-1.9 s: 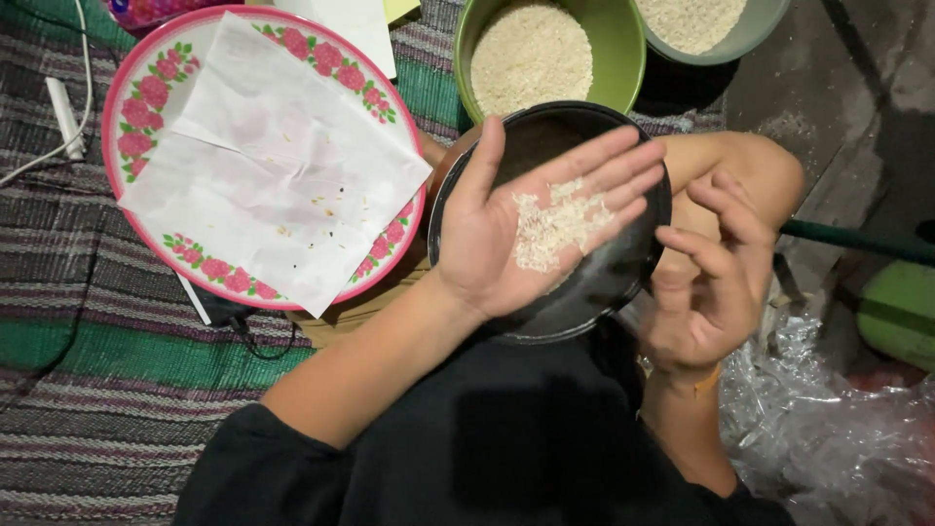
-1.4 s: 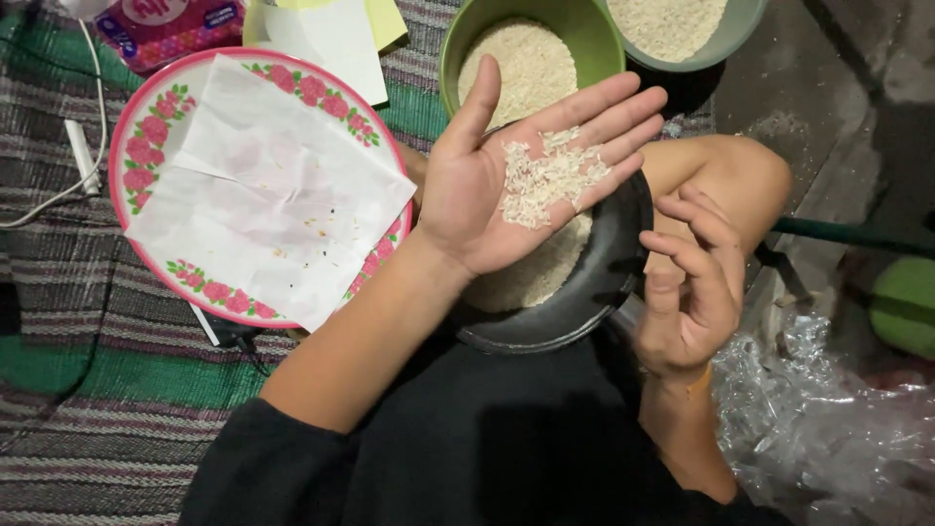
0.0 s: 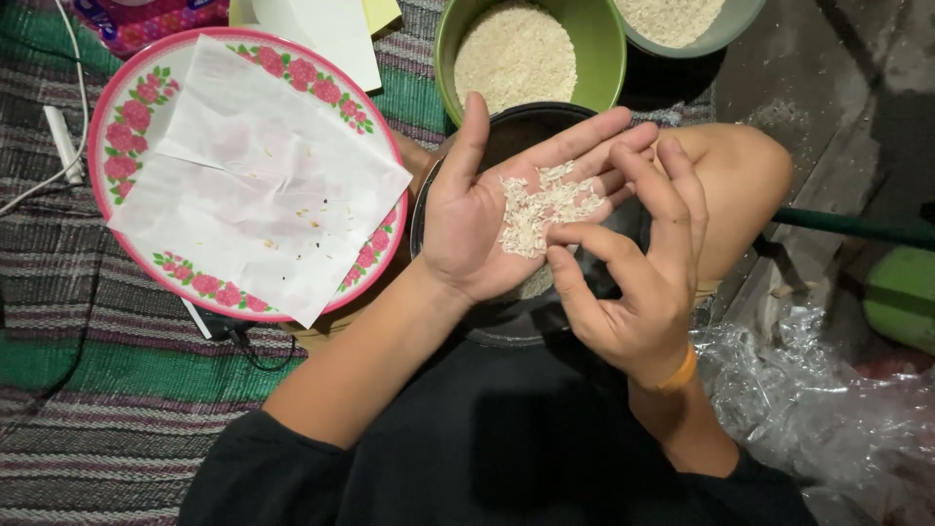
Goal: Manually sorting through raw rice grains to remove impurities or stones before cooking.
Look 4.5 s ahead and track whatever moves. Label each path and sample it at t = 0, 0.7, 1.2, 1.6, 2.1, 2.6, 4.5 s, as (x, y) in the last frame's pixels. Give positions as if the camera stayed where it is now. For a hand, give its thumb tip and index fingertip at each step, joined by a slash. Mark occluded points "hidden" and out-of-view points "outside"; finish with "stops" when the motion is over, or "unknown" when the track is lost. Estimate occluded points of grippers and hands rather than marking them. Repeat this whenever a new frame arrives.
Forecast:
black cooking pot: (530, 222) (530, 222) (530, 222) (530, 222) (530, 222) (530, 222) (502, 221)
handful of white rice: (545, 210) (545, 209) (551, 209) (556, 207) (556, 221) (558, 224) hidden
left hand: (471, 99)/(624, 117) (478, 105)/(627, 123) (483, 112)/(626, 127) (490, 119)/(625, 124) (479, 113)/(630, 129) (478, 112)/(640, 132) (484, 64)/(520, 62)
right hand: (550, 244)/(556, 225) (539, 244)/(540, 227) (534, 247)/(539, 224) (531, 242)/(537, 229) (586, 248)/(580, 241) (611, 264)/(602, 234) (520, 288)/(506, 274)

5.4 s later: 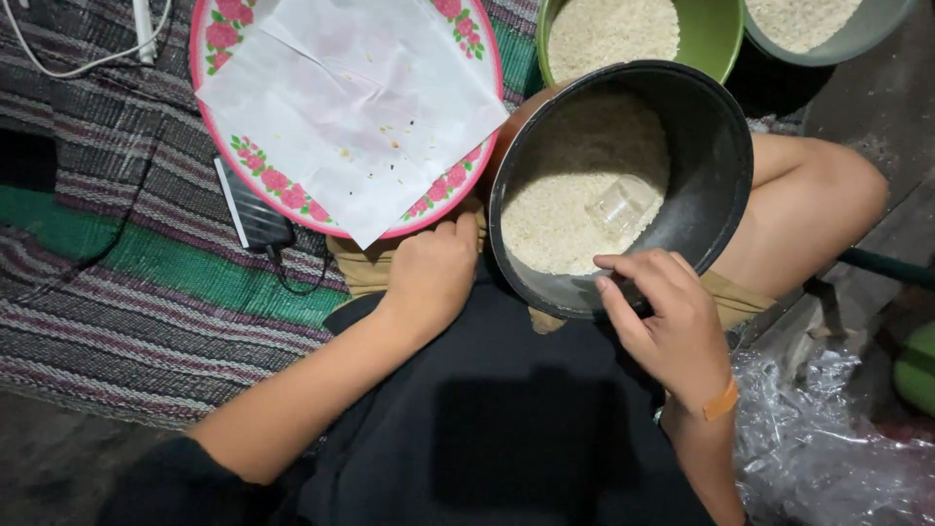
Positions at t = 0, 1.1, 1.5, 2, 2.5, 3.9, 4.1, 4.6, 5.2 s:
black cooking pot: (621, 190) (623, 193) (633, 196) (641, 200) stops
small clear plastic cup: (619, 206) (619, 206) (619, 206) (627, 222) (654, 237) hidden hidden (688, 161) (688, 161)
left hand: (457, 247)/(462, 235) (472, 237)/(468, 236) (383, 164)/(352, 95) (629, 204)/(645, 192) (615, 161)/(648, 143) (538, 137)/(651, 169) (537, 134)/(651, 164) (545, 142)/(658, 171) (542, 140)/(657, 172)
right hand: (595, 280)/(589, 259) (598, 282)/(593, 256) (623, 265)/(626, 237) (608, 244)/(615, 208) (628, 258)/(640, 219) (711, 236)/(753, 221) (621, 278)/(638, 264) (604, 270)/(615, 255) (620, 273)/(622, 254)

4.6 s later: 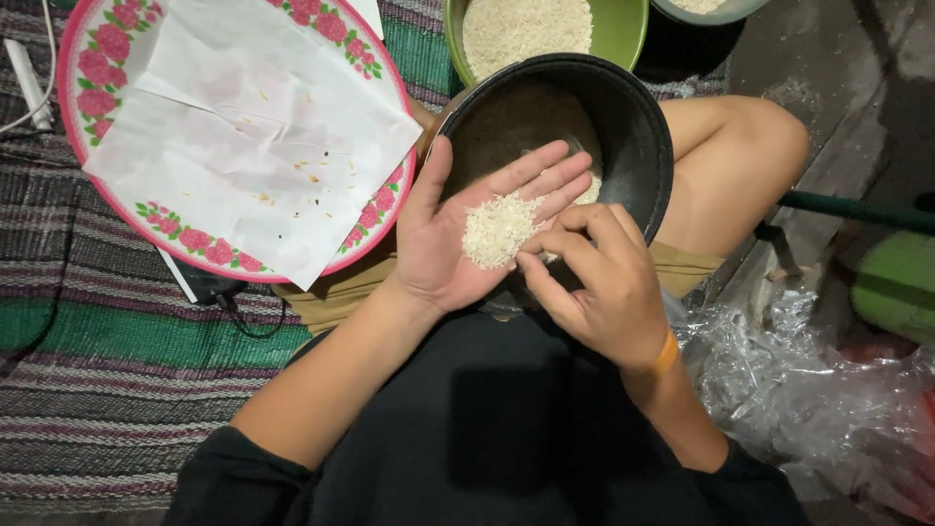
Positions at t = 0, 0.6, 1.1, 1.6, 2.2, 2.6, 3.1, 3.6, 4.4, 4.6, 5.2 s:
left hand: (439, 140)/(562, 149) (435, 139)/(562, 150) (443, 142)/(562, 151) (449, 147)/(564, 152) (451, 144)/(568, 158) (450, 146)/(570, 164) (453, 154)/(563, 167) (453, 150)/(571, 181) (445, 139)/(509, 128) (430, 130)/(557, 153) (440, 132)/(558, 149)
right hand: (524, 259)/(529, 243) (540, 259)/(537, 241) (529, 260)/(525, 245) (540, 243)/(544, 234) (560, 206)/(566, 201) (580, 196)/(578, 177) (543, 208)/(541, 197) (543, 206)/(553, 194) (408, 114)/(415, 98) (503, 161)/(520, 157) (480, 290)/(500, 194)

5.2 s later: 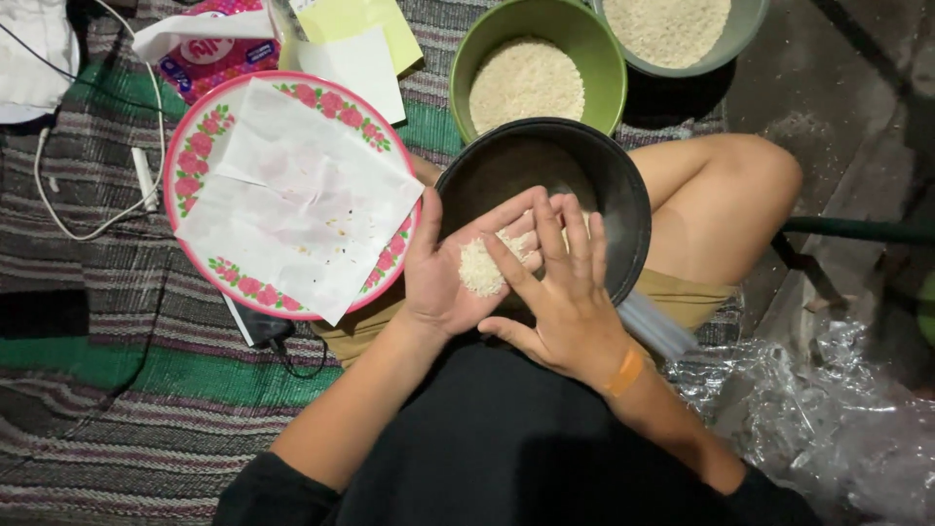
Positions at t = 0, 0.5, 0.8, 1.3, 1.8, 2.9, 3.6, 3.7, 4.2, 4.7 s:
left hand: (431, 189)/(542, 194) (418, 189)/(537, 193) (422, 190)/(539, 194) (419, 189)/(541, 193) (419, 189)/(544, 195) (430, 199)/(531, 214) (432, 195)/(545, 207) (432, 194)/(545, 206) (429, 193)/(554, 202) (425, 193)/(535, 202)
right hand: (477, 324)/(488, 238) (475, 335)/(478, 248) (495, 309)/(522, 218) (493, 305)/(499, 242) (501, 293)/(506, 248) (503, 272)/(515, 263) (530, 256)/(531, 255) (538, 258)/(534, 257) (556, 243)/(549, 239) (480, 303)/(492, 258)

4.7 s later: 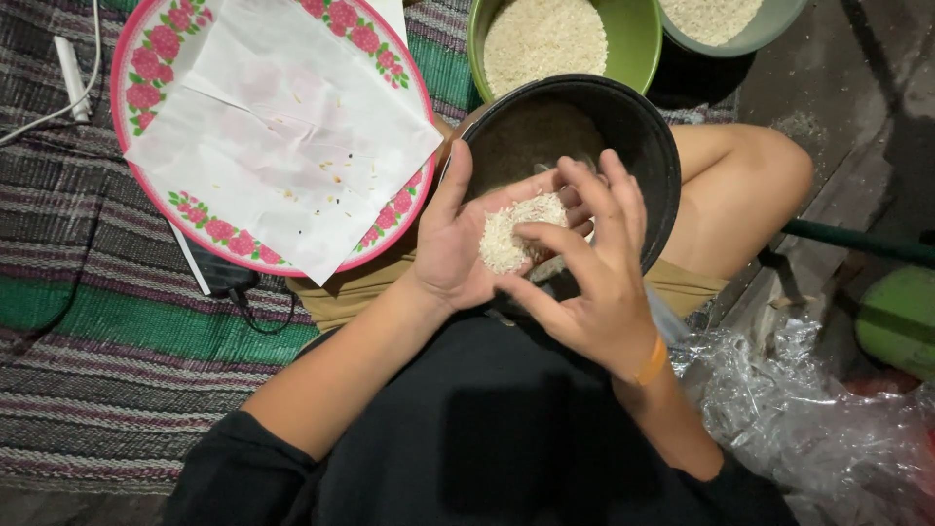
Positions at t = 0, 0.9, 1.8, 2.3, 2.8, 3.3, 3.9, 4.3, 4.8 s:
left hand: (452, 149)/(575, 174) (445, 146)/(577, 170) (457, 149)/(562, 180) (477, 155)/(540, 161) (435, 146)/(563, 161) (443, 142)/(572, 165) (436, 142)/(572, 164) (437, 142)/(572, 166) (439, 147)/(578, 177)
right hand: (499, 277)/(521, 230) (525, 266)/(530, 253) (512, 255)/(524, 240) (362, 158)/(349, 127) (479, 312)/(482, 239) (501, 297)/(519, 207) (533, 277)/(553, 189) (524, 299)/(525, 224) (636, 205)/(602, 146)

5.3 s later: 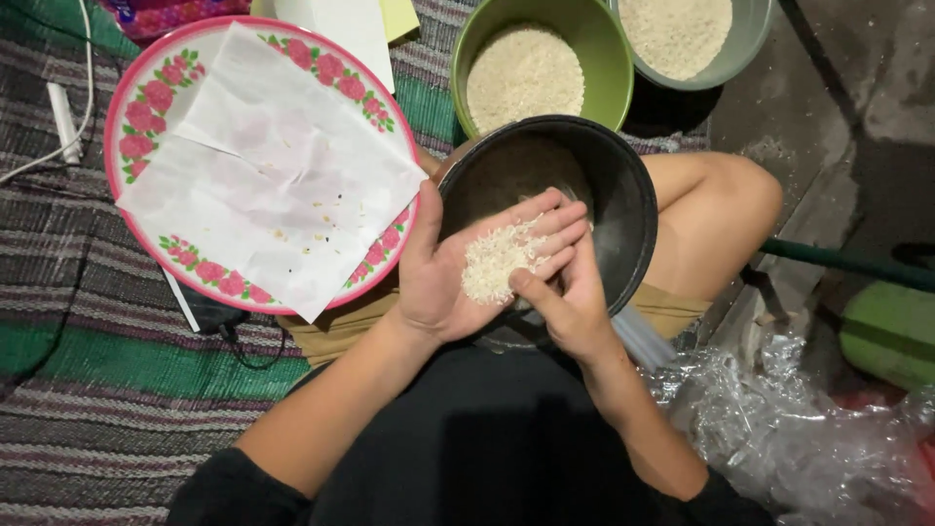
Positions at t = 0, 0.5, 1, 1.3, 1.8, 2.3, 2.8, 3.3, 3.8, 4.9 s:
right hand: (519, 282)/(552, 201) (523, 265)/(604, 190) (527, 266)/(590, 193) (466, 341)/(481, 252) (476, 342)/(495, 248) (504, 313)/(558, 217) (494, 322)/(529, 233) (473, 342)/(486, 257) (485, 339)/(499, 255) (481, 340)/(510, 234)

